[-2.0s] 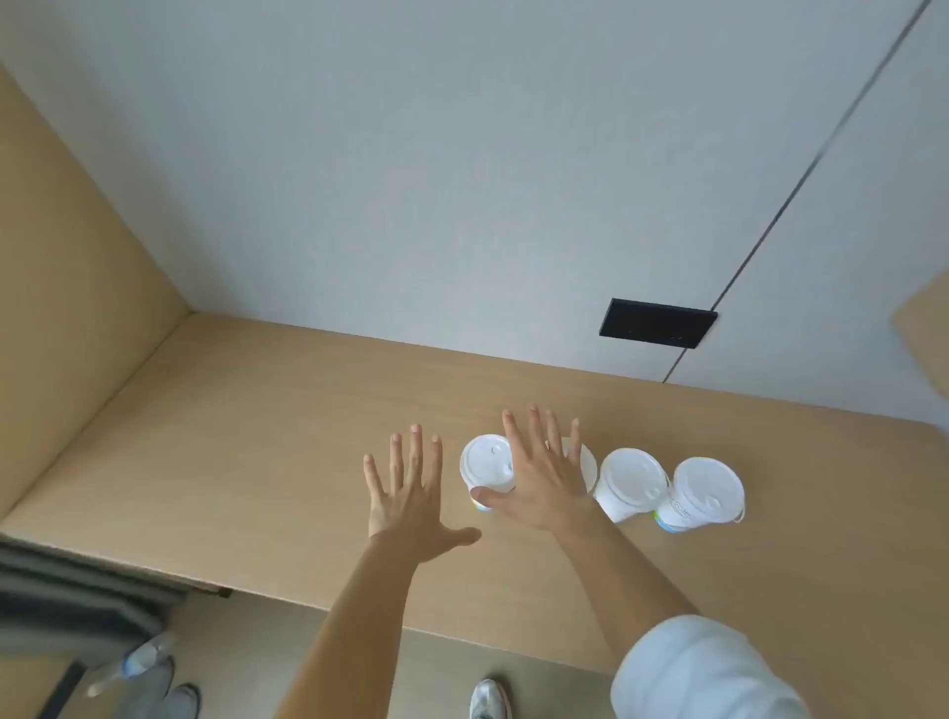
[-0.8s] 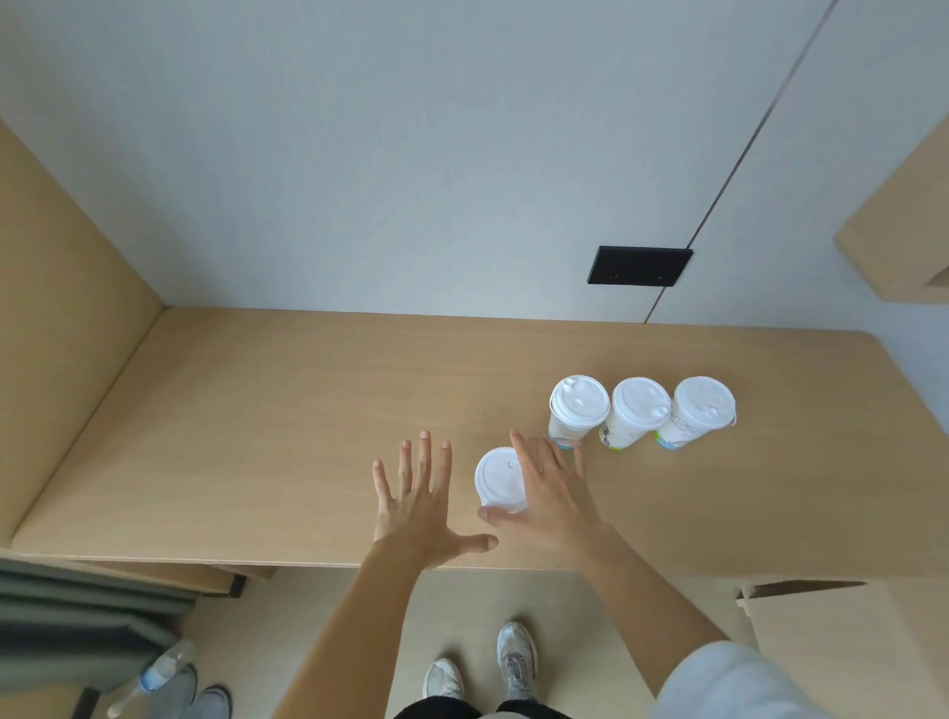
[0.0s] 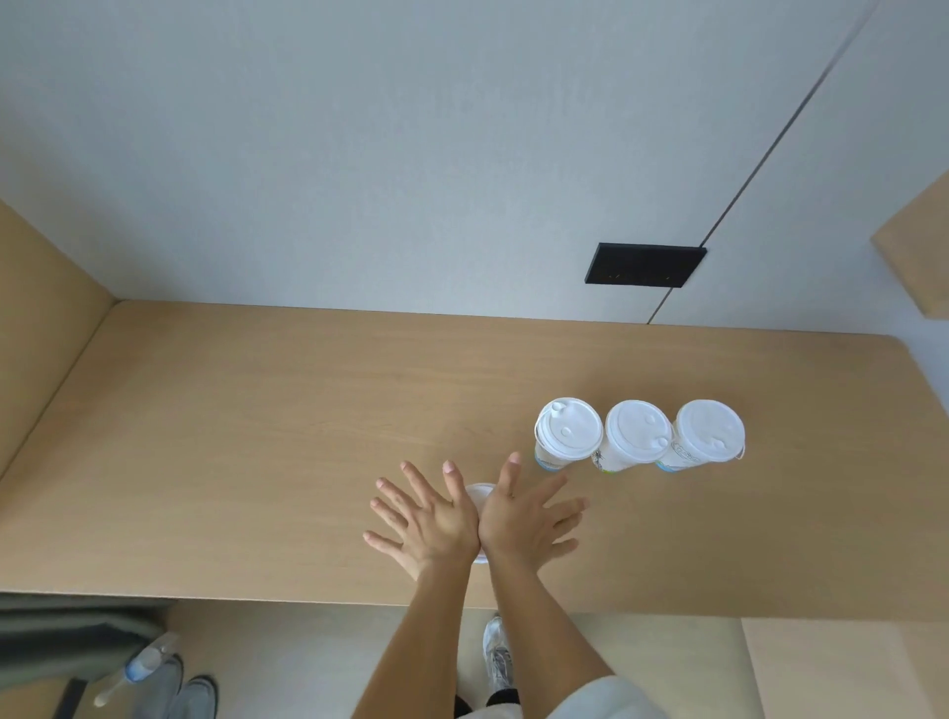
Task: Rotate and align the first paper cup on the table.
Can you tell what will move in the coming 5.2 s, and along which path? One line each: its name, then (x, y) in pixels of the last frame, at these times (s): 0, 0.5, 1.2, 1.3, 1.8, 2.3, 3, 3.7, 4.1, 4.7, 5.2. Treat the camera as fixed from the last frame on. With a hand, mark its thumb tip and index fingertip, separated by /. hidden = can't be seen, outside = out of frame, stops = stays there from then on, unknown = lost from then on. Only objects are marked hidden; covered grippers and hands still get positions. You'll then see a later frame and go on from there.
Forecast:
white lidded paper cup: (480, 519) (480, 523) (472, 535) (474, 536) (468, 543) (468, 543) (453, 536) (428, 529) (438, 508) (455, 532) (460, 557)
left hand: (448, 469)/(402, 465) (460, 461)/(430, 440) (446, 474)/(402, 467) (446, 473)/(404, 462) (468, 463)/(442, 428) (437, 499)/(405, 483) (448, 478)/(416, 441) (478, 585)/(402, 497) (484, 570)/(401, 481) (374, 515)/(405, 528) (385, 537)/(404, 536)
right hand: (518, 460)/(565, 480) (534, 478)/(547, 505) (486, 461)/(490, 471) (483, 458)/(485, 477) (507, 482)/(530, 488) (481, 458)/(491, 472) (485, 488)/(501, 476) (378, 546)/(419, 468) (393, 516)/(436, 454) (483, 483)/(476, 496) (499, 516)/(487, 501)

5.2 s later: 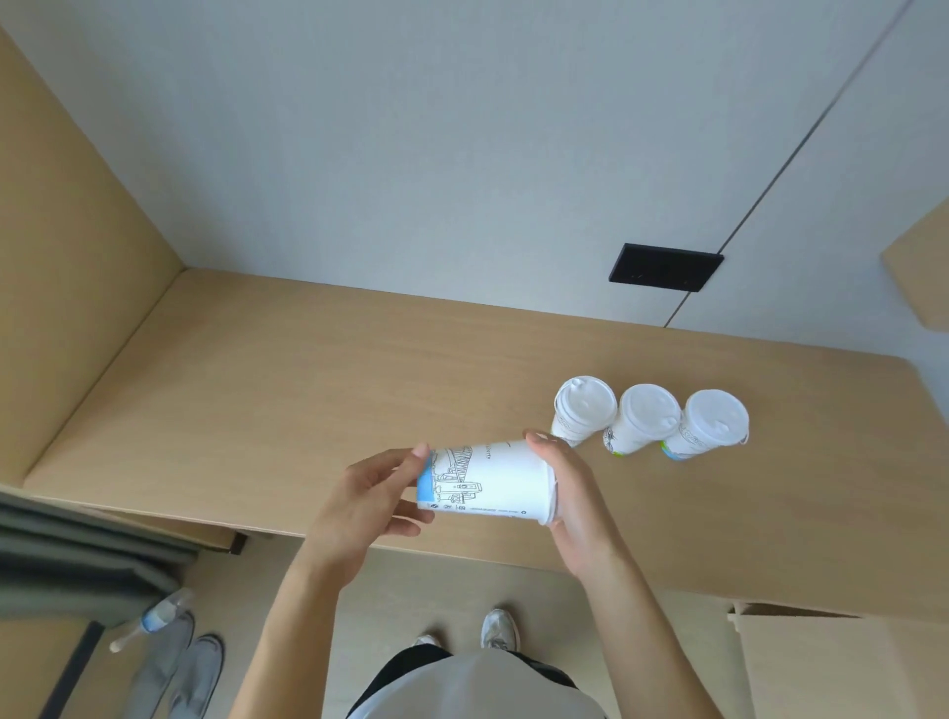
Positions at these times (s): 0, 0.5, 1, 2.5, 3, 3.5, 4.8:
white lidded paper cup: (488, 480) (504, 472) (539, 466) (481, 449) (477, 435) (473, 424) (420, 403)
left hand: (428, 450)/(442, 457) (447, 457)/(448, 438) (479, 452)/(479, 426) (426, 433)/(427, 412) (561, 478)/(517, 409) (476, 455)/(437, 377) (421, 464)/(381, 386)
right hand: (526, 440)/(513, 437) (544, 441)/(534, 430) (584, 434)/(568, 418) (526, 417)/(525, 403) unknown

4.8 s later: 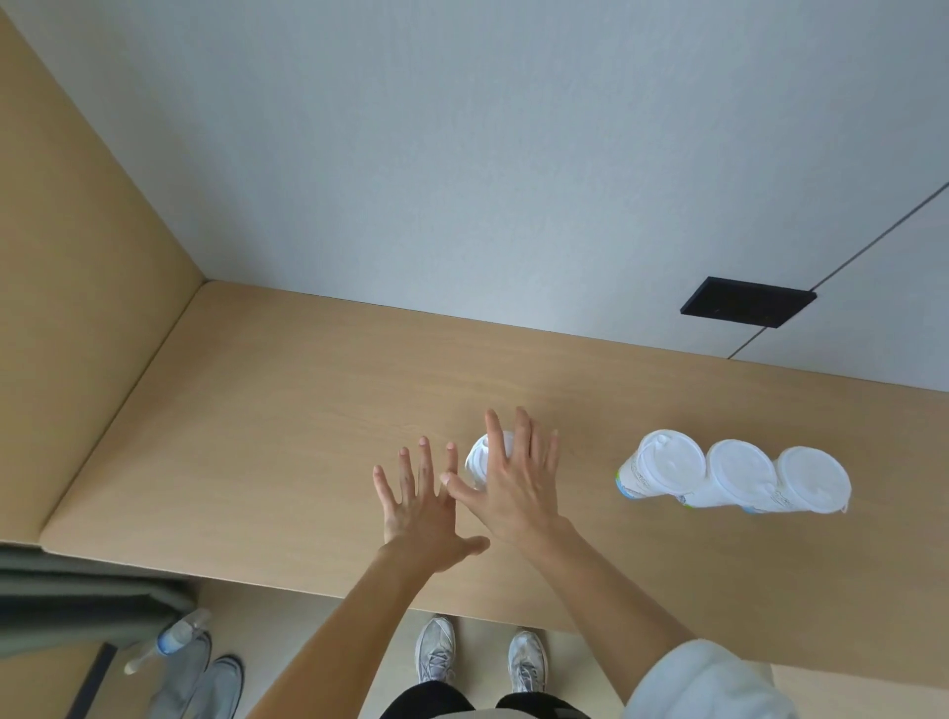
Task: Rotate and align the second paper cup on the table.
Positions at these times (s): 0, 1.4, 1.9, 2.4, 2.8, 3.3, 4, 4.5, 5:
white lidded paper cup: (663, 464) (647, 469) (630, 559) (645, 578) (641, 577) (647, 579) (637, 572) (626, 569) (627, 563)
left hand: (493, 533)/(445, 440) (655, 537)/(620, 450) (648, 630)/(600, 531) (591, 560)/(588, 542) (614, 507)/(594, 506) (644, 500)/(623, 499) (612, 516)/(574, 499) (645, 495)/(617, 462) (602, 510)/(567, 491)
right hand: (442, 476)/(491, 424) (627, 469)/(639, 423) (604, 559)/(626, 508) (695, 518)/(689, 521) (679, 506)/(663, 523) (693, 520)/(673, 529) (672, 503)/(648, 512) (676, 526)/(668, 529) (648, 483)/(652, 480)

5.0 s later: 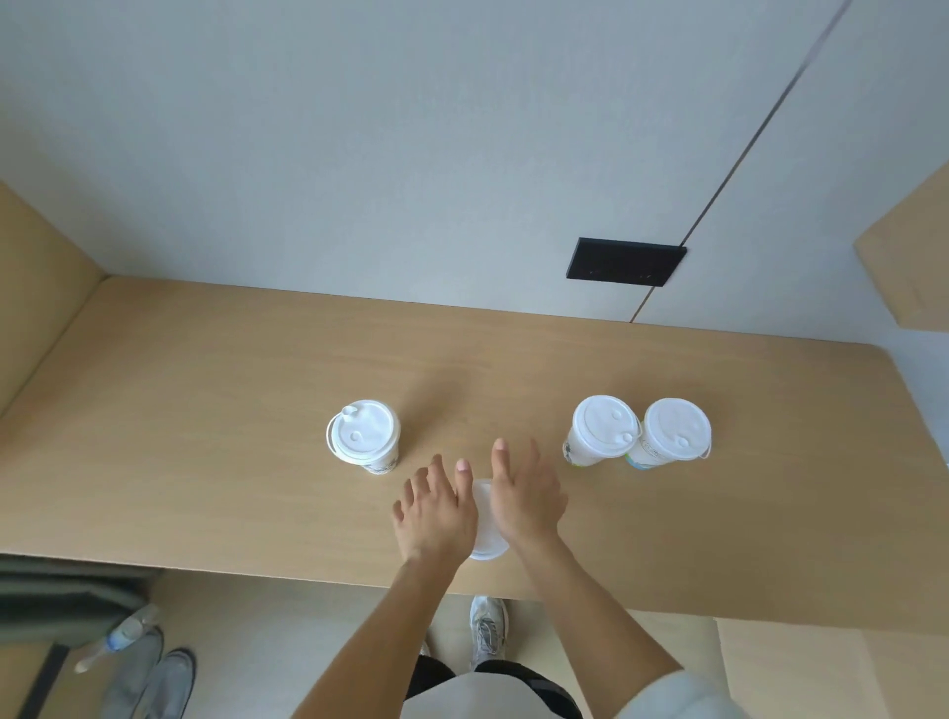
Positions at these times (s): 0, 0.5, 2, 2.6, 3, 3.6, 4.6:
white lidded paper cup: (486, 519) (485, 518) (492, 513) (455, 566) (490, 560) (506, 557) (516, 555)
left hand: (458, 469)/(437, 455) (468, 457)/(452, 434) (447, 524)/(455, 487) (393, 549)/(398, 522) (420, 537)/(424, 512) (437, 542)/(436, 506) (444, 536)/(441, 499)
right hand: (501, 439)/(525, 439) (510, 449)/(528, 452) (503, 468)/(514, 471) (491, 520)/(484, 518) (540, 518)/(520, 495) (571, 507)/(547, 460) (581, 520)/(564, 477)

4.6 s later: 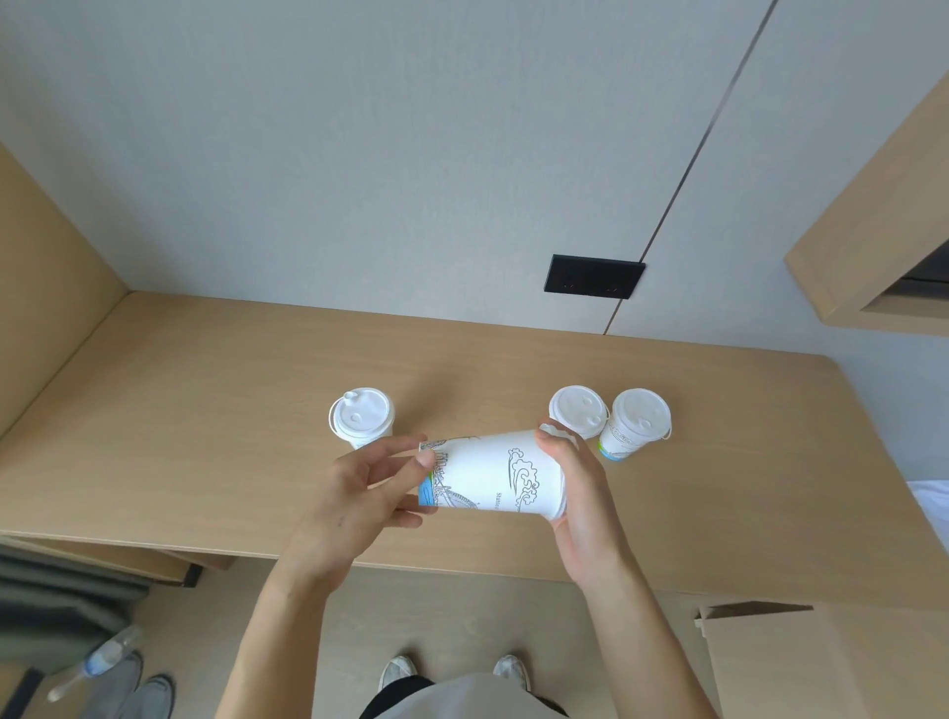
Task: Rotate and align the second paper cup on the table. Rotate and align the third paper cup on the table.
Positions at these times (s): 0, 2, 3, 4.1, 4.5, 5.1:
white lidded paper cup: (491, 473) (545, 479) (461, 415) stops
white lidded paper cup: (577, 412) (577, 412) (577, 412) (577, 412) (568, 429) (579, 504)
left hand: (432, 459)/(431, 438) (562, 524)/(512, 427) (470, 486)/(433, 426) (564, 479)/(522, 413) (569, 504)/(534, 439) (553, 556)/(534, 498)
right hand: (541, 436)/(531, 417) (575, 442)/(568, 435) (435, 419)/(455, 391) (557, 426)/(572, 374) (554, 448)/(566, 391) (564, 522)/(579, 459)

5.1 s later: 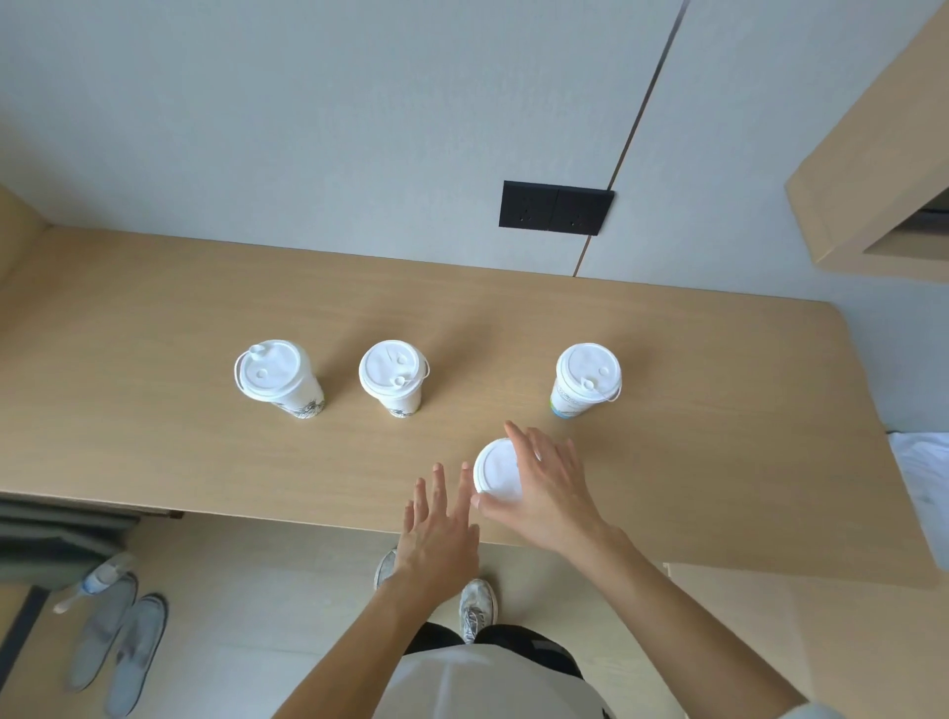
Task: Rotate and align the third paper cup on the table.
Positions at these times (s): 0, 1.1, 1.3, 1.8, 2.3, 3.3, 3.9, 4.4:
left hand: (473, 523)/(459, 462) (492, 411)/(471, 402) (511, 397)/(495, 389) (467, 428)/(457, 409) (510, 401)/(496, 385) (506, 404)/(486, 383) (509, 518)/(451, 429) (521, 528)/(463, 428)
right hand: (473, 495)/(509, 423) (552, 425)/(563, 448) (552, 453)/(559, 485) (528, 399)/(537, 424) (555, 433)/(561, 457) (546, 416)/(562, 426) (481, 423)/(519, 387) (444, 459)/(486, 412)

